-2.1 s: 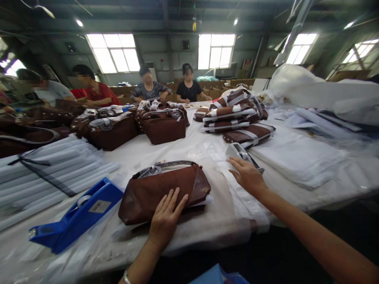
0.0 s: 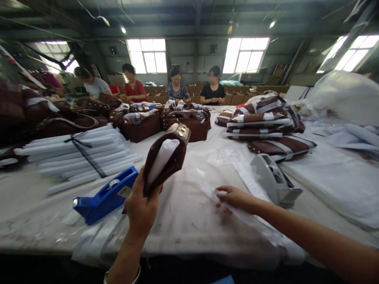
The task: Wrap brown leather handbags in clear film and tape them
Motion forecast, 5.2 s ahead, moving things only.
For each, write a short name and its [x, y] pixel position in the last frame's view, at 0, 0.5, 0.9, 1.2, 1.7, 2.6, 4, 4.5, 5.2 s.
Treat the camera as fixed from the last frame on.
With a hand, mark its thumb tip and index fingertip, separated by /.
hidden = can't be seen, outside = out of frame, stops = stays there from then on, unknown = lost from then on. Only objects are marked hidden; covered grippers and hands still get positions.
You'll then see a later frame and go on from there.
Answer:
brown leather handbag: [166, 159] [167, 157] [166, 157] [169, 159] [186, 179] [196, 200] [193, 199] [193, 199] [196, 197]
clear film strip: [228, 205] [215, 202] [211, 201] [214, 203] [233, 247] [231, 234] [227, 186] [233, 194] [199, 148]
left hand: [159, 180]/[144, 165] [159, 181]/[144, 165] [157, 182]/[142, 166] [159, 182]/[146, 166] [182, 200]/[194, 180] [212, 217]/[220, 204] [211, 214]/[218, 203] [210, 214]/[218, 203] [206, 216]/[217, 205]
right hand: [214, 192]/[213, 191] [191, 171]/[195, 166] [189, 161]/[187, 152] [198, 163]/[197, 150] [207, 207]/[205, 193] [201, 171]/[202, 167] [223, 186]/[215, 168] [232, 187]/[229, 182] [200, 151]/[200, 153]

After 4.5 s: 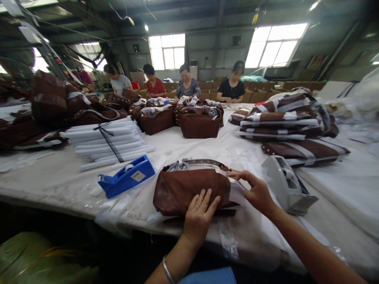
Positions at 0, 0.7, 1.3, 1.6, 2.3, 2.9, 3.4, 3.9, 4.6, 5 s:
clear film strip: [236, 190] [207, 144] [215, 157] [228, 178] [223, 193] [223, 198] [225, 203] [225, 202] [226, 199] [225, 191]
left hand: [210, 206]/[220, 197] [207, 207]/[218, 198] [207, 207]/[218, 198] [208, 206]/[217, 197] [215, 211]/[224, 198] [210, 210]/[225, 202] [212, 211]/[226, 203] [212, 211]/[226, 204] [215, 213]/[227, 205] [218, 216]/[224, 208]
right hand: [236, 183]/[233, 178] [208, 147]/[208, 149] [215, 152]/[212, 150] [228, 187]/[221, 184] [232, 210]/[220, 203] [244, 245]/[231, 234] [247, 262]/[236, 256] [244, 255]/[231, 248] [252, 260]/[237, 251] [234, 194]/[224, 192]

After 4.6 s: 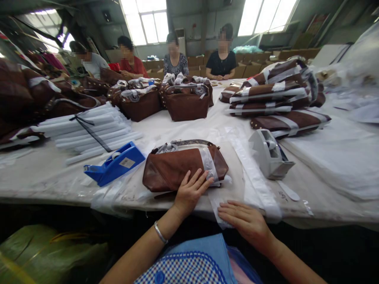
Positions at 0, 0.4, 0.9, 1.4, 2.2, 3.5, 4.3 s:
clear film strip: [211, 174] [210, 166] [208, 165] [209, 165] hidden [207, 164] [206, 164]
right hand: [232, 218]/[218, 214] [218, 168]/[208, 167] [208, 164]/[207, 164] [206, 161]/[212, 156] unknown

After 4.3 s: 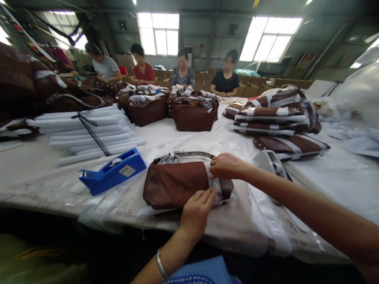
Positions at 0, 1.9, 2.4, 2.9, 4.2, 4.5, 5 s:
brown leather handbag: [187, 183] [198, 183] [197, 181] [192, 169] [163, 155] [159, 152] [160, 149]
clear film strip: [214, 181] [215, 180] [213, 179] [206, 162] [180, 130] [176, 128] [174, 127]
clear film strip: hidden hidden hidden hidden [193, 168] [200, 147] [199, 166]
left hand: [204, 204]/[217, 190] [165, 209]/[173, 199] [171, 212]/[171, 197] [164, 203]/[168, 189] [149, 179]/[134, 166] [145, 178]/[132, 166] [144, 179]/[130, 166]

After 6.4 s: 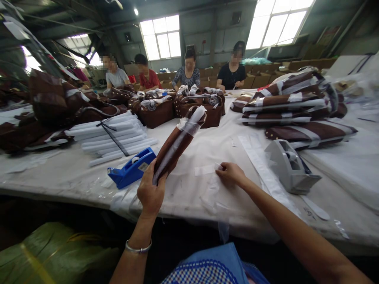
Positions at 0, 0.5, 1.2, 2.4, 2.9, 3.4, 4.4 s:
brown leather handbag: [179, 145] [176, 145] [173, 146] [167, 141] [187, 137] [226, 172] [229, 176]
clear film strip: [189, 126] [187, 126] [185, 125] [177, 122] [199, 117] [249, 164] [250, 177]
clear film strip: [219, 193] [235, 142] hidden [210, 179] [215, 201] [220, 213] [220, 213]
left hand: [164, 172]/[154, 159] [163, 172]/[152, 159] [160, 172]/[150, 160] [156, 168]/[144, 158] [168, 166]/[161, 153] [207, 192]/[217, 186] [210, 193]/[216, 187]
right hand: [216, 170]/[221, 170] [236, 126]/[244, 104] unknown

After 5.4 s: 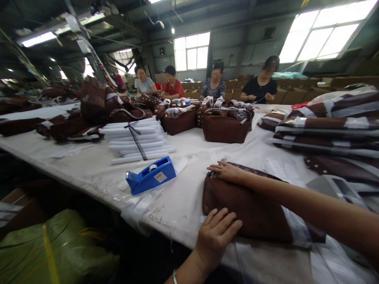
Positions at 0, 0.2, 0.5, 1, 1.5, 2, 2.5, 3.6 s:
clear film strip: [297, 225] [298, 226] [300, 229] [302, 231] [299, 226] [300, 236] [295, 212] [298, 218]
clear film strip: [246, 260] [246, 260] [246, 260] [246, 260] [239, 169] [219, 173] [239, 191] [234, 219]
right hand: [220, 175]/[216, 180] [222, 175]/[217, 180] [223, 177]/[222, 183] [223, 174]/[220, 177] [233, 166]/[233, 166] [219, 177]/[221, 178] [243, 202]/[240, 182] [245, 229]/[232, 219]

